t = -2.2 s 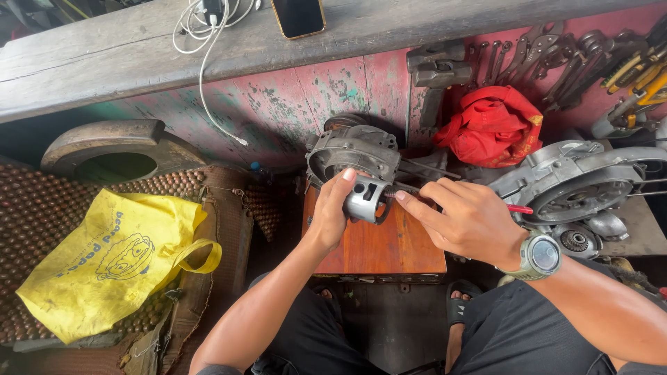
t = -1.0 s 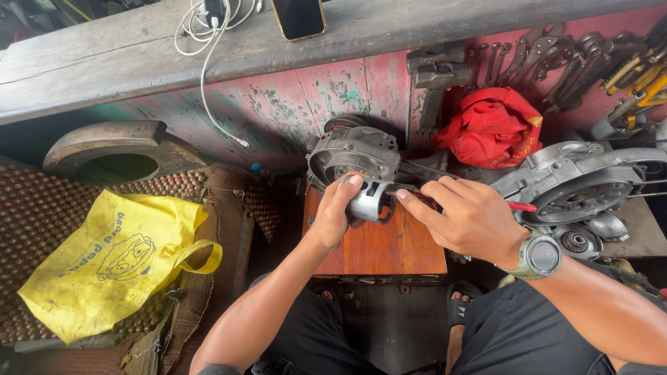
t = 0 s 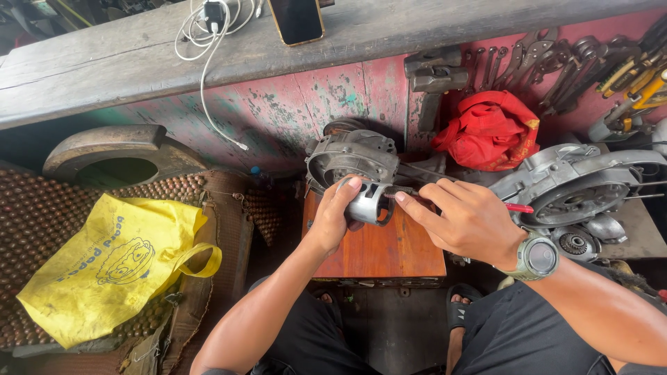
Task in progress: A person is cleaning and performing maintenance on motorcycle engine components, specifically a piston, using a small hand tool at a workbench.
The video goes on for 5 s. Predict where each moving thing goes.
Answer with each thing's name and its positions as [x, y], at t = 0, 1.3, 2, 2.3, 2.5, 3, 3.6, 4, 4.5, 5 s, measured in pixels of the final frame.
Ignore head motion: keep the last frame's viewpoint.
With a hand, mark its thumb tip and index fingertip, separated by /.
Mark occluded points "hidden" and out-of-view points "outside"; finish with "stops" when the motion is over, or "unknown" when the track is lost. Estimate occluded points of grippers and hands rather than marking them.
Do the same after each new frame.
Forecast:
left hand: [359, 181]/[376, 191] [358, 180]/[374, 192] [358, 180]/[374, 193] [357, 180]/[372, 194] [357, 180]/[372, 194] [358, 178]/[369, 198] stops

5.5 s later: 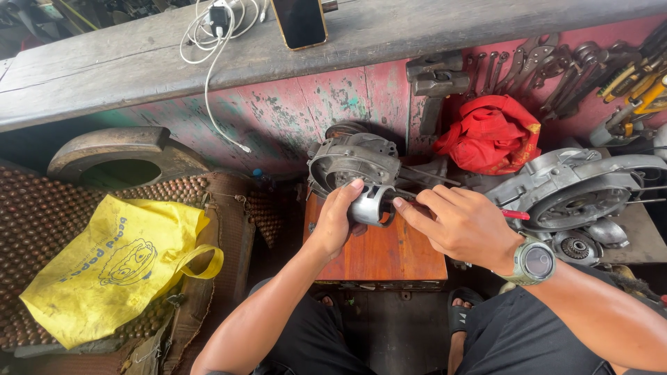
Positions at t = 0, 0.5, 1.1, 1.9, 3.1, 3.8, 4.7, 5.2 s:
left hand: [361, 181]/[369, 203] [362, 182]/[369, 204] [362, 182]/[367, 202] [362, 180]/[368, 202] [362, 180]/[368, 202] [362, 181]/[368, 202] [361, 183]/[377, 193] [360, 199]/[372, 181]

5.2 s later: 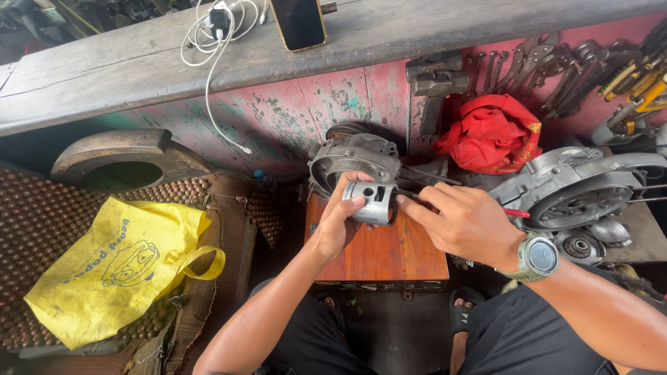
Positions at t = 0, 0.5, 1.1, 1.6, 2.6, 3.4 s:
left hand: [360, 199]/[372, 181] [360, 208]/[372, 178] [357, 200]/[373, 173] [357, 198]/[374, 173] [361, 199]/[374, 166] [357, 197]/[370, 162]
right hand: [424, 205]/[406, 204] [420, 206]/[406, 207] [423, 204]/[404, 205] [420, 208]/[405, 210] [408, 213]/[396, 214] [410, 212]/[399, 213]

